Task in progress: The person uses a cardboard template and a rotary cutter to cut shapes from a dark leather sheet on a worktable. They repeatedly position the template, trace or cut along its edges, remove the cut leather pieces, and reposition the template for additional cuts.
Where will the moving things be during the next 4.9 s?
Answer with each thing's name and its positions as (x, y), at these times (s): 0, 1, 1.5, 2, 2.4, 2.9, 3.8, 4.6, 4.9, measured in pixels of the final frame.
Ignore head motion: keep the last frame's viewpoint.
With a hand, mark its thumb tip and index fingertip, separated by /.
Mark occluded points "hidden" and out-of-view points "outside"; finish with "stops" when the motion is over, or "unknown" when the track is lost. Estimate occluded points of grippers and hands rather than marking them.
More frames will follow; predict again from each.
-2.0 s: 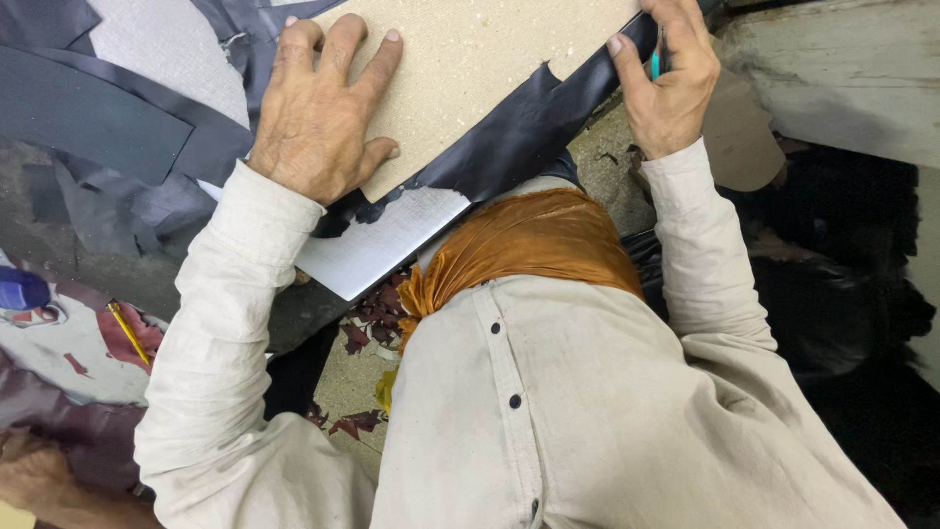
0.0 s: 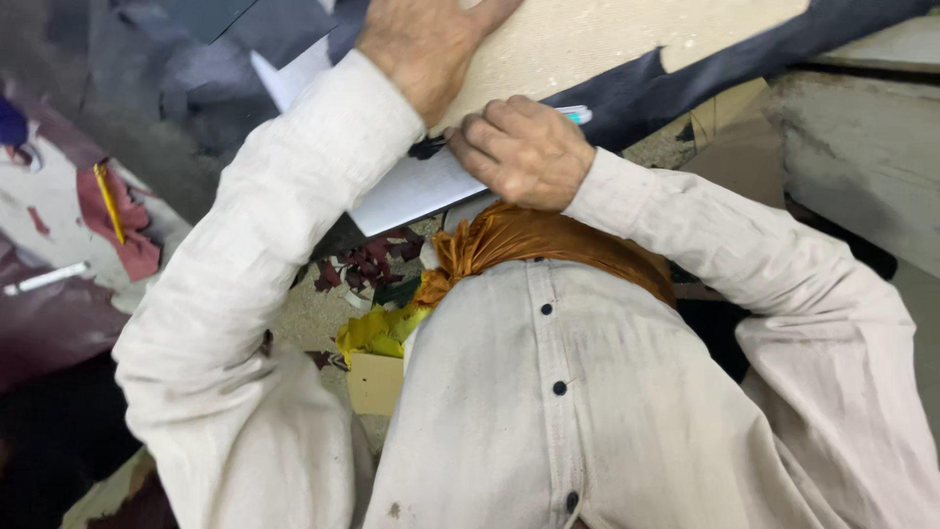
tan cardboard template with hole: (587, 37) (545, 25) (556, 3) (564, 26) outside outside outside outside outside
teal-handled cutter: (573, 116) (658, 56) (704, 87) (790, 62) (908, 17) (870, 19) outside outside outside
notched dark leather panel: hidden hidden hidden hidden (467, 68) (465, 80) (324, 66) hidden hidden
left hand: (432, 45)/outside (409, 60)/outside (411, 72)/outside (473, 164)/(476, 101) (382, 133)/(323, 97) (357, 88)/(271, 68) (204, 111)/(172, 97) unknown
right hand: (477, 150)/(457, 130) (669, 92)/(672, 57) (699, 94)/(713, 65) (721, 51)/(771, 9) outside outside outside outside outside

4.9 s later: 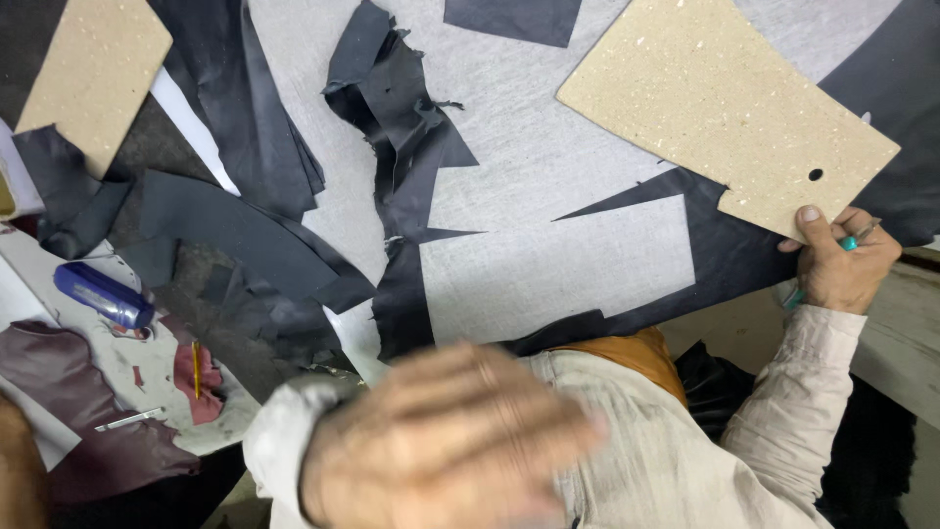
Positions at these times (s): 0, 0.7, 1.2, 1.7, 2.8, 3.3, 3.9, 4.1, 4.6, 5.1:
tan cardboard template with hole: (720, 110) (763, 104) (820, 129) hidden hidden hidden hidden hidden hidden hidden
teal-handled cutter: (848, 244) (872, 225) (931, 244) outside outside (911, 256) outside outside outside outside
large dark leather sheet: (742, 250) (742, 250) (742, 250) (742, 250) (707, 240) (706, 235) (673, 193) (657, 185) (640, 203) (678, 216)
left hand: (527, 479)/(561, 405) outside (653, 447)/(658, 430) (737, 434)/(733, 399) (408, 304)/(392, 298) (614, 231)/(585, 224) (587, 219)/(554, 195) (620, 300)/(589, 254) (562, 303)/(563, 295) (614, 311)/(594, 279)
right hand: (805, 211)/(806, 219) (831, 198)/(835, 212) (888, 208)/(895, 204) outside outside (870, 243)/(904, 251) outside (934, 197)/outside outside outside

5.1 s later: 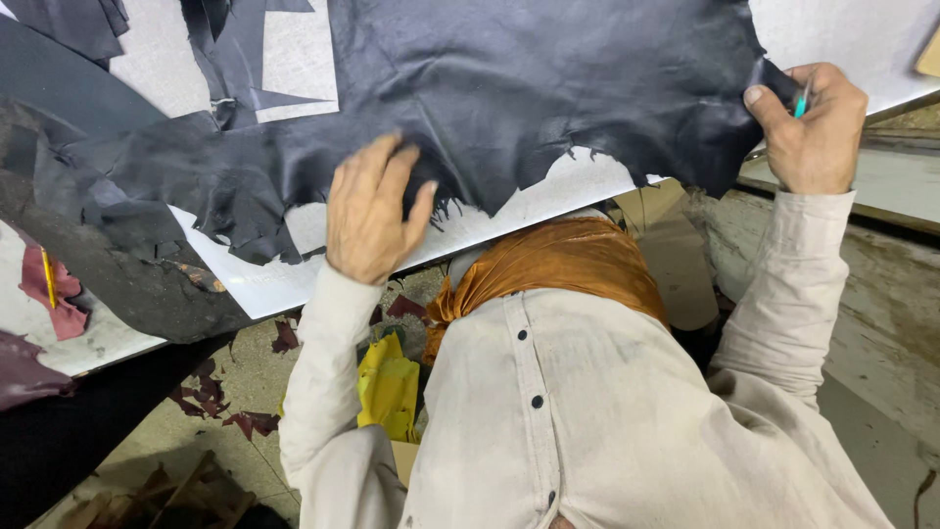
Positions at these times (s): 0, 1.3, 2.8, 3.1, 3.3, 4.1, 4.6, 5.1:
tan cardboard template with hole: hidden hidden hidden outside (526, 104) (520, 76) (509, 75) (505, 71)
teal-handled cutter: (801, 104) (691, 98) hidden outside (731, 46) (681, 167) (674, 176) (669, 177)
large dark leather sheet: (507, 81) (515, 90) (487, 177) stops
left hand: (430, 186)/(404, 146) (516, 172)/(432, 103) (530, 153)/(472, 80) (430, 156)/(366, 113) (400, 169)/(358, 135) (425, 168)/(378, 85) (417, 164)/(354, 67) (413, 149)/(333, 32)
right hand: (763, 101)/(774, 91) (651, 95)/(705, 35) unknown

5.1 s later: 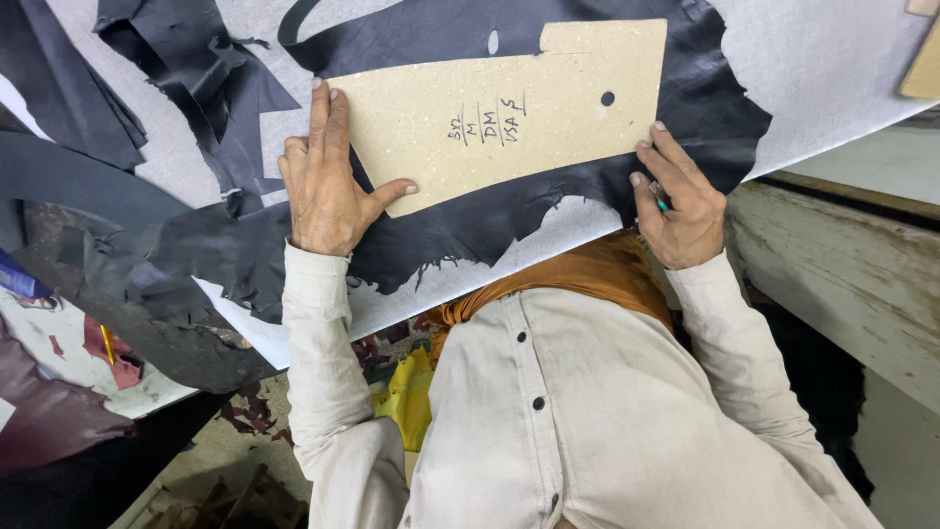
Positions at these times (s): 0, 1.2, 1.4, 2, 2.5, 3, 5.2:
tan cardboard template with hole: (492, 118) (497, 118) (497, 119) (497, 115) (486, 127) (531, 126) (530, 139)
teal-handled cutter: (661, 201) (659, 207) (659, 205) (658, 202) (656, 198) (751, 155) (709, 92)
left hand: (415, 194)/(332, 100) (408, 212)/(359, 137) (401, 204)/(357, 137) (395, 184)/(349, 111) (387, 178)/(345, 109) (486, 184)/(438, 135) (525, 338)/(511, 321)
right hand: (639, 177)/(642, 145) (640, 180)/(639, 151) (640, 180)/(638, 151) (642, 176)/(639, 144) (643, 176)/(643, 143) (752, 165)/(753, 139) (661, 129)/(690, 88)

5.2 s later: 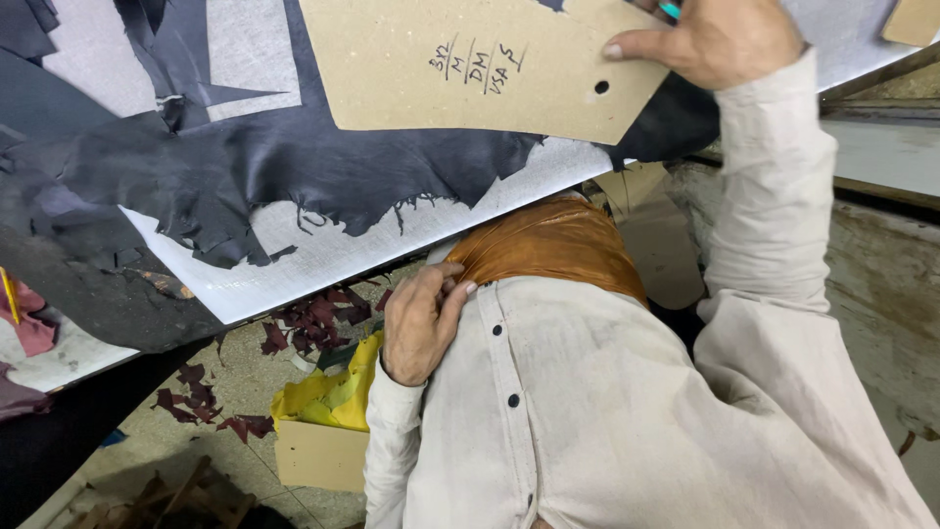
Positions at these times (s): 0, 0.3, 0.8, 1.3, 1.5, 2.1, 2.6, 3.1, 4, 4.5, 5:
tan cardboard template with hole: (477, 62) (380, 56) (412, 64) (459, 72) (455, 81) (447, 71) (456, 69) (453, 67) (441, 57) (443, 57) (451, 45)
teal-handled cutter: (670, 10) (552, 159) (655, 31) (632, 100) (631, 100) (640, 84) (642, 93) (639, 96) (639, 95) (635, 98) (640, 107)
left hand: (471, 287)/(456, 269) (418, 247)/(382, 201) (317, 179)/(302, 154) (347, 140)/(311, 138) (345, 140)/(293, 144) (355, 181)/(322, 156) (352, 190)/(322, 161) (336, 183)/(316, 156) (318, 156)/(302, 132) (316, 159)/(287, 136) (336, 143)/(302, 100)
right hand: (617, 53)/(650, 7) (502, 170)/(497, 160) (593, 16)/(591, 14) (606, 85)/(610, 44) (600, 93)/(600, 55) (620, 66)/(619, 45) (623, 72)/(623, 53) (623, 77)/(618, 56) (620, 76)/(617, 63) (621, 77)/(617, 59) (621, 82)/(621, 67)

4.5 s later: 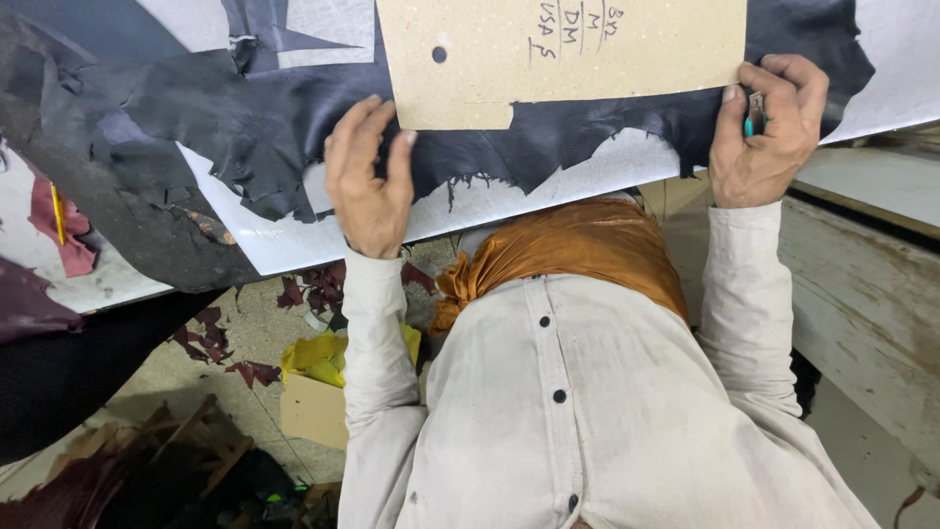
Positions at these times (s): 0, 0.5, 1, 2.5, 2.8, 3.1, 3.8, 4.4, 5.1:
tan cardboard template with hole: (561, 47) (569, 35) (576, 30) (598, 34) (577, 31) (593, 42) (583, 45) (584, 47) (568, 31)
teal-handled cutter: (750, 122) (751, 133) (757, 133) (759, 145) (851, 146) (761, 156) (744, 176) (748, 176) outside
left hand: (408, 131)/(386, 103) (427, 117)/(404, 68) (434, 118)/(409, 59) (453, 111)/(428, 6) (447, 113)/(417, 15) (452, 117)/(420, 21) (435, 121)/(397, 20) (435, 120)/(413, 35) (566, 96)/(495, 23)
right hand: (740, 97)/(742, 78) (736, 102)/(741, 87) (742, 103)/(744, 92) (760, 105)/(780, 78) (845, 114)/(890, 78) (757, 123)/(780, 87) (744, 140)/(740, 105) (744, 141)/(753, 109) (574, 10)/outside

